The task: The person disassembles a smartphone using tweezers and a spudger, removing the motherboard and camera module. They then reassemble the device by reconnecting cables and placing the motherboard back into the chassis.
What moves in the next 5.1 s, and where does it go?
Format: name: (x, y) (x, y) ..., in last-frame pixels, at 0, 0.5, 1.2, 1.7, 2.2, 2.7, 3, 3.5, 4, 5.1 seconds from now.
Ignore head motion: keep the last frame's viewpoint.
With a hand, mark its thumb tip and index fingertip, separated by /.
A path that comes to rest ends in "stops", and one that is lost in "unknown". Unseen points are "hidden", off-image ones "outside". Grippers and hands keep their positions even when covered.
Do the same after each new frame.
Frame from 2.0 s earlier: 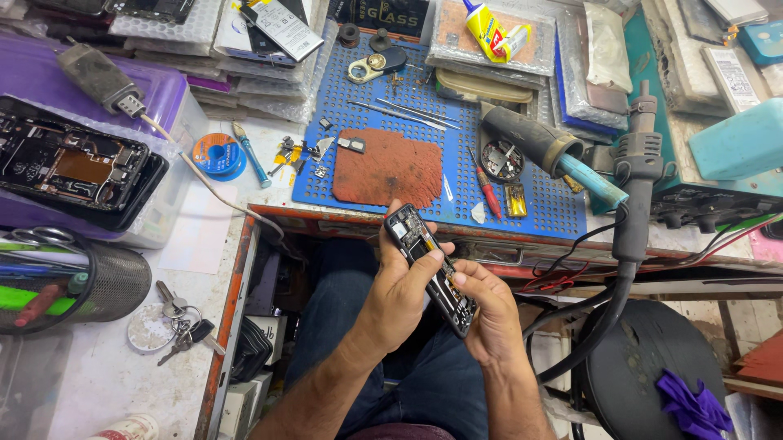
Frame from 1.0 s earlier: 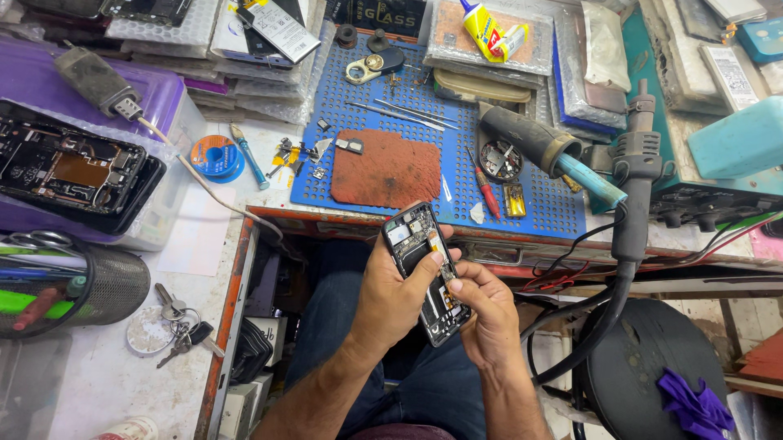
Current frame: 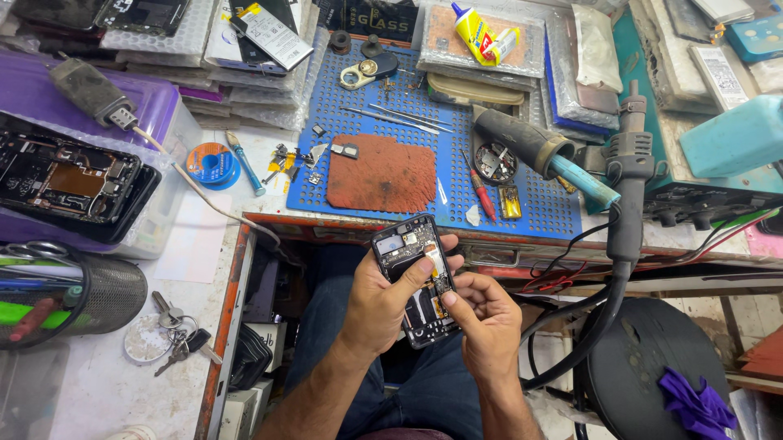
opened black smartphone chassis: (417, 281) (418, 282) (421, 286) (420, 291) (419, 291) (420, 294) stops
left hand: (429, 260)/(437, 236) (427, 261)/(416, 217) (438, 265)/(441, 245) (436, 269)/(437, 247) (436, 267)/(433, 244) (438, 278)/(433, 252) (441, 281)/(433, 256) (444, 288)/(429, 263) stops
right hand: (450, 298)/(456, 279) (448, 297)/(456, 280) (449, 303)/(455, 282) (452, 298)/(445, 275) (456, 299)/(453, 279) (451, 306)/(454, 281) (451, 306)/(453, 283) (451, 307)/(453, 286) (450, 310)/(452, 286) (455, 305)/(472, 280)

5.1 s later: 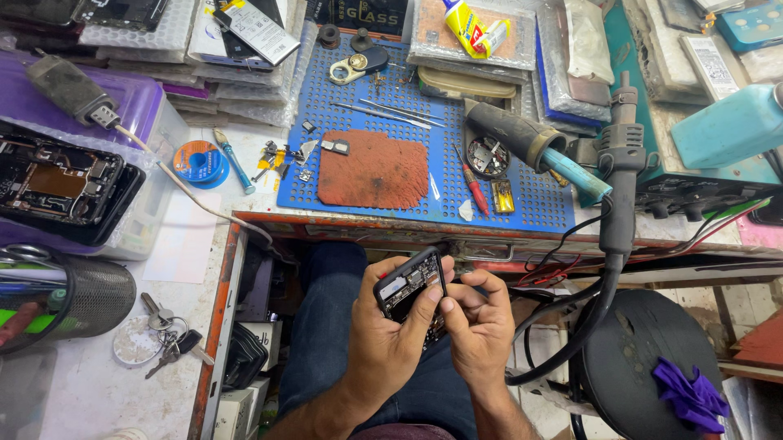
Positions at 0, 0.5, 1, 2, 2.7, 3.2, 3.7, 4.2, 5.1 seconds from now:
opened black smartphone chassis: (412, 297) (410, 298) (407, 295) (412, 299) (419, 320) (424, 324) (420, 319) (423, 313) (426, 311)
left hand: (434, 288)/(420, 263) (433, 287)/(419, 263) (422, 271)/(421, 247) (438, 315)/(421, 260) (443, 332)/(428, 259) (429, 308)/(412, 237) (436, 305)/(426, 243) (397, 293)/(395, 238) (404, 297)/(405, 278)
right hand: (449, 303)/(466, 278) (445, 302)/(470, 279) (442, 300)/(451, 271) (449, 310)/(469, 289) (463, 331)/(476, 309) (458, 323)/(465, 303) stops

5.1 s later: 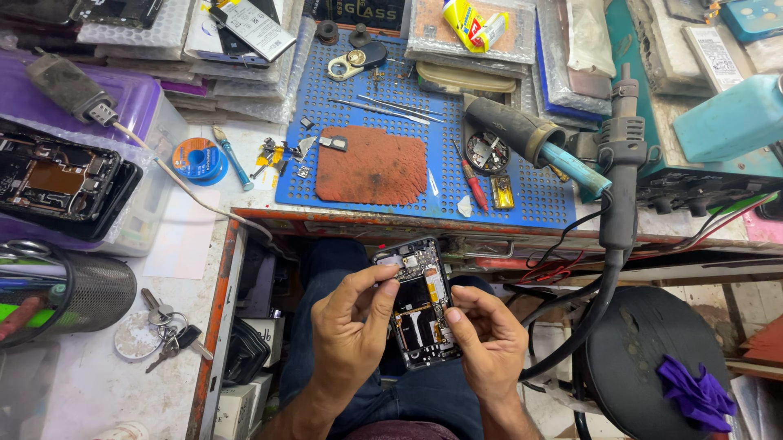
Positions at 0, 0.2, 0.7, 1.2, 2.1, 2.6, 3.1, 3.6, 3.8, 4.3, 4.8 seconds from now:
opened black smartphone chassis: (418, 303) (420, 305) (419, 306) (423, 312) (426, 311) (436, 301) (435, 301) (437, 302) (437, 302) (436, 297) (441, 303)
left hand: (394, 289)/(395, 270) (386, 288)/(396, 264) (387, 285)/(387, 263) (400, 295)/(362, 236) (413, 291)/(402, 252) (436, 312)/(431, 281) (453, 321)/(442, 297) (457, 317)/(444, 293) (456, 314)/(445, 290) (458, 308)/(446, 280) (460, 316)/(444, 292)
right hand: (453, 314)/(461, 290) (455, 315)/(460, 289) (451, 315)/(457, 291) (441, 297)/(444, 270) (443, 299)/(448, 274) (455, 284)/(458, 269) (457, 299)/(466, 277) (458, 304)/(466, 282) (459, 299)/(466, 277) (456, 288)/(463, 268) (464, 303)/(472, 276)

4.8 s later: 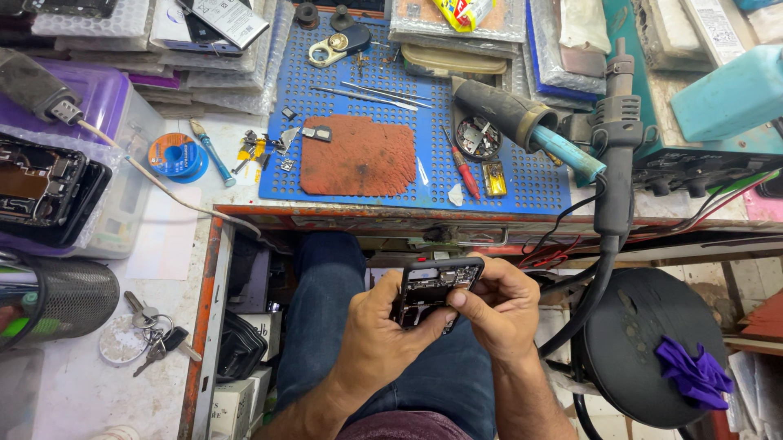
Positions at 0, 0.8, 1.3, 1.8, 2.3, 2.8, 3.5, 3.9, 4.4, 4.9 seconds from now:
opened black smartphone chassis: (433, 297) (433, 294) (429, 292) (429, 290) (428, 289) (436, 281) (435, 279) (427, 276) (422, 271) (409, 248)
left hand: (452, 310)/(435, 286) (450, 306)/(440, 279) (446, 301)/(436, 274) (449, 301)/(441, 270) (447, 299)/(438, 271) (435, 304)/(436, 268) (456, 317)/(437, 276) (451, 309)/(428, 268) (448, 302)/(426, 265) (434, 280)/(408, 245)
right hand: (457, 296)/(464, 268) (453, 285)/(458, 262) (448, 282)/(453, 259) (448, 280)/(453, 255) (447, 280)/(452, 255) (454, 267)/(461, 244) (454, 264)/(461, 241) (467, 264)/(460, 237) (459, 288)/(458, 266) (445, 268)/(448, 243)

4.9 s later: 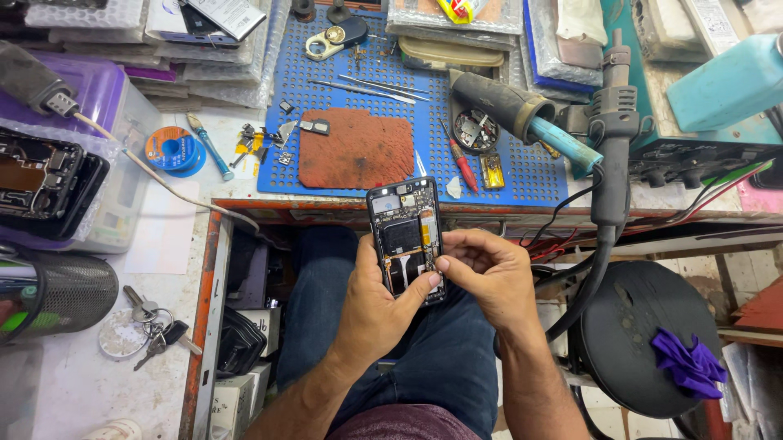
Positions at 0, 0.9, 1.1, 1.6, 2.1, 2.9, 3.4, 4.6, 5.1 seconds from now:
opened black smartphone chassis: (407, 242) (334, 140) (336, 138) (336, 137) (336, 134) (330, 139) (333, 139) (344, 153) (339, 157)
left hand: (433, 273)/(406, 238) (354, 169)/(330, 133) (350, 163)/(320, 127) (350, 160)/(320, 128) (351, 161)/(321, 128) (346, 165)/(323, 129) (342, 175)/(320, 119) (347, 178)/(339, 141) (340, 179)/(340, 143)
right hand: (443, 261)/(446, 236) (367, 159)/(378, 124) (375, 156)/(377, 128) (369, 152)/(375, 121) (365, 152)/(375, 112) (370, 153)/(380, 117) (372, 151)/(383, 120) (345, 112)/(349, 95) (346, 109)/(352, 87)

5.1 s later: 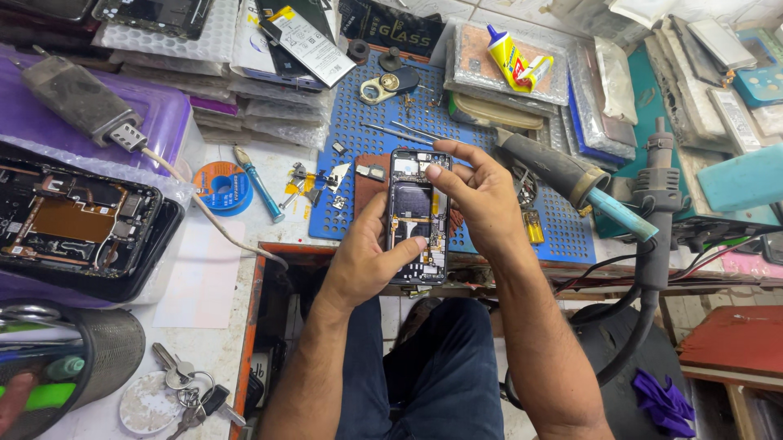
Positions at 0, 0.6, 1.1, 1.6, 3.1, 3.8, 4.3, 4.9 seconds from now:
opened black smartphone chassis: (418, 216) (432, 226) (432, 231) (433, 231) (448, 244) (421, 249) (413, 226) (410, 220)
left hand: (423, 241)/(421, 202) (384, 215)/(433, 202) (387, 222)/(434, 209) (393, 225)/(434, 210) (400, 234)/(435, 215) (400, 224)/(394, 216) (385, 214)/(373, 205) (381, 212)/(372, 203)
right hand: (435, 171)/(434, 146) (448, 161)/(439, 151) (454, 164)/(445, 152) (454, 164)/(446, 149) (446, 206)/(458, 156) (464, 202)/(470, 154) (432, 384)/(410, 365) (340, 78)/(358, 33)

